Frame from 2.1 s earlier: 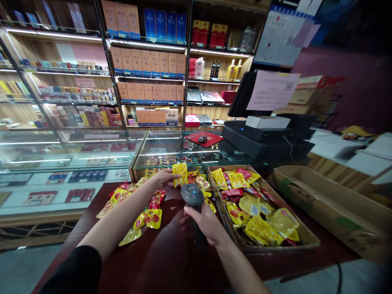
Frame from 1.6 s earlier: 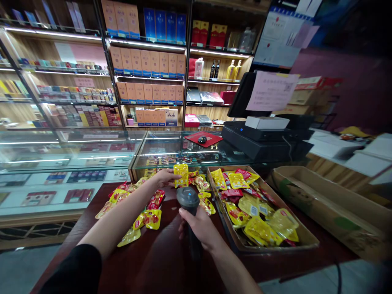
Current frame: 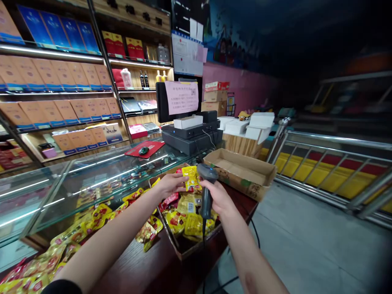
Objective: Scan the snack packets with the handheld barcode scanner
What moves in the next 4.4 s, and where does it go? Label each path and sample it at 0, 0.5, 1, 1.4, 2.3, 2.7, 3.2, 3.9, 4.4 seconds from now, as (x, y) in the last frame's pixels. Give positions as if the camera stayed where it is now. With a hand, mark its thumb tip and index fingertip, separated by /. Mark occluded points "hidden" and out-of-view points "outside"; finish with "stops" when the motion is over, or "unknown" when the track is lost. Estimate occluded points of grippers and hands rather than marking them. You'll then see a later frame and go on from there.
black handheld barcode scanner: (207, 185) (188, 189) (126, 216) (126, 214) (131, 239) (128, 246) (123, 248) (93, 278) (95, 275)
yellow snack packet: (190, 177) (194, 185) (197, 192) stops
yellow snack packet: hidden hidden (109, 213) (118, 210) (109, 240) (104, 230) (108, 211) (106, 202) (106, 204)
left hand: (191, 178)/(191, 177) (162, 185)/(163, 182) (100, 219)/(103, 213) (121, 216)/(122, 207) (110, 248)/(116, 235) (104, 235)/(107, 229) (108, 214)/(110, 211) (105, 207)/(107, 202) (104, 210)/(106, 204)
right hand: (200, 182)/(200, 179) (179, 186)/(181, 182) (115, 218)/(118, 212) (119, 213)/(121, 212) (121, 241)/(123, 235) (114, 254)/(117, 243) (105, 256)/(111, 246) (67, 287)/(85, 287) (70, 286)/(85, 287)

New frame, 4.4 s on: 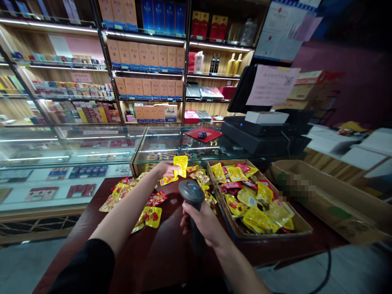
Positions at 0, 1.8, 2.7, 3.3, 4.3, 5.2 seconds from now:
black handheld barcode scanner: (194, 206) (232, 197) (206, 201) (199, 193) (198, 207) (195, 212)
yellow snack packet: (180, 166) (246, 195) stops
red snack packet: (192, 197) (192, 197) (191, 196) (183, 191) (183, 173) (182, 173)
left hand: (182, 169)/(181, 166) (208, 183)/(206, 178) (189, 192)/(188, 188) (186, 188)/(186, 188) (184, 171)/(183, 172) (182, 170)/(182, 171)
right hand: (182, 203)/(185, 209) (224, 197)/(221, 190) (199, 197)/(198, 193) (193, 193)/(193, 192) (187, 205)/(189, 210) (183, 209)/(187, 218)

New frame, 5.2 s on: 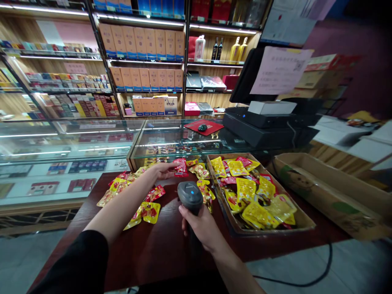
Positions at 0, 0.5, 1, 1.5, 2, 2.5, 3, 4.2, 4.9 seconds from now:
black handheld barcode scanner: (192, 208) (200, 189) (262, 182) (305, 183) (209, 183) (175, 180) (186, 186) (192, 200) (189, 202)
red snack packet: (180, 167) (185, 176) (238, 171) hidden hidden hidden hidden hidden hidden
yellow snack packet: hidden hidden hidden hidden hidden (165, 170) (175, 182) (176, 175) (178, 173)
left hand: (180, 165)/(180, 165) (184, 174)/(184, 175) (225, 165)/(229, 166) (260, 164)/(260, 165) (185, 166)/(186, 165) (166, 176)/(166, 168) (174, 187)/(174, 183) (178, 171)/(176, 171) (180, 168)/(180, 167)
right hand: (179, 206)/(183, 215) (192, 188)/(193, 186) (251, 179)/(250, 172) (291, 178)/(286, 174) (200, 182)/(199, 177) (169, 179)/(170, 178) (180, 182)/(181, 181) (183, 200)/(183, 201) (179, 201)/(180, 206)

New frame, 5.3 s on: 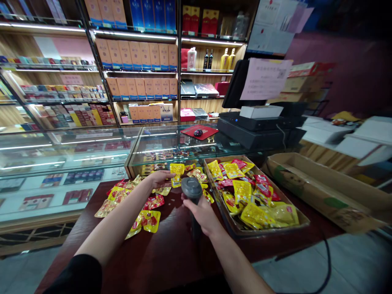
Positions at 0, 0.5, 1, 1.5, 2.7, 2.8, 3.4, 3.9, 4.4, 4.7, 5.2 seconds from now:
black handheld barcode scanner: (193, 201) (217, 184) (292, 173) hidden (189, 188) (193, 188) (192, 187) (192, 191) (193, 189) (195, 192) (192, 204)
yellow snack packet: (176, 179) (199, 177) hidden hidden hidden hidden hidden hidden hidden hidden hidden
pale gold snack packet: hidden hidden hidden hidden (173, 190) (175, 188) (175, 187) (176, 189) (176, 191) (174, 183) (176, 170)
left hand: (177, 176)/(177, 175) (197, 177)/(199, 176) (256, 167)/(256, 167) (208, 169)/(208, 168) (169, 195)/(172, 188) (171, 192)/(174, 188) (177, 188)/(179, 189) (174, 185)/(174, 183) (178, 185)/(178, 185) (177, 178)/(175, 177) (178, 167)/(177, 165)
right hand: (184, 199)/(185, 197) (209, 183)/(208, 178) (279, 170)/(276, 167) unknown

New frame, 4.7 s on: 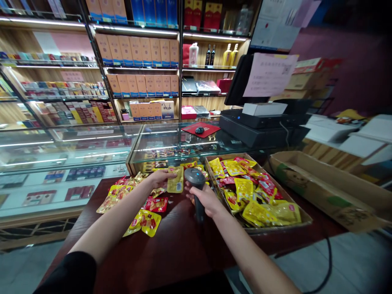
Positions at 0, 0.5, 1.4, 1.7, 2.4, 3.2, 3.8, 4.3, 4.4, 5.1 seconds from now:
black handheld barcode scanner: (197, 189) (194, 201) (206, 193) (239, 186) (288, 188) (176, 182) (188, 177) (193, 186) (195, 189) (190, 220)
pale gold snack packet: (176, 180) (177, 167) (184, 171) (214, 174) (267, 200) stops
yellow snack packet: (161, 172) (161, 172) (161, 172) (161, 172) (161, 172) (164, 172) (171, 177) (177, 184) (178, 183) (178, 174)
left hand: (179, 176)/(177, 174) (179, 164)/(178, 162) (185, 167)/(185, 165) (215, 169)/(215, 166) (248, 168)/(244, 165) (159, 179)/(159, 169) (172, 180)/(171, 182) (181, 185)/(181, 182) (181, 185)/(180, 182) (183, 177)/(180, 174)
right hand: (189, 190)/(187, 185) (184, 202)/(187, 205) (196, 192)/(195, 188) (229, 183)/(226, 179) (274, 183)/(271, 178) (171, 172)/(171, 171) (182, 176)/(182, 172) (187, 187)/(185, 183) (187, 190)/(186, 186) (179, 222)/(183, 220)

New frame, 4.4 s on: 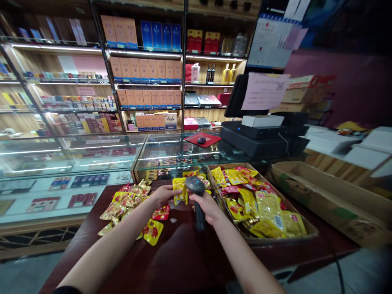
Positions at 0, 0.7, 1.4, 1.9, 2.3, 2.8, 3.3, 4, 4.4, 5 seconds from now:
black handheld barcode scanner: (197, 196) (192, 226) (191, 229) (190, 230) (198, 217) (239, 199) (290, 180) (209, 192) (209, 202) (197, 194)
yellow snack packet: (180, 190) (181, 183) (180, 186) (179, 189) (182, 189) (220, 187) hidden hidden hidden hidden
gold and red snack packet: (201, 213) (201, 213) (201, 213) (201, 213) (201, 213) (201, 213) (201, 213) (201, 213) (202, 211) (180, 199)
left hand: (183, 192)/(182, 189) (185, 184)/(182, 182) (185, 186)/(182, 183) (185, 189)/(183, 186) (186, 191)/(185, 188) (215, 193)/(216, 192) (259, 172)/(259, 172) (188, 194)/(188, 189) (201, 219)/(202, 205) (183, 193)/(180, 198)
right hand: (190, 197)/(188, 193) (181, 228)/(185, 226) (180, 229)/(184, 228) (178, 230)/(182, 228) (188, 218)/(189, 214) (231, 198)/(228, 190) (280, 178)/(275, 173) (203, 192)/(202, 187) (201, 200)/(202, 198) (192, 192)/(189, 188)

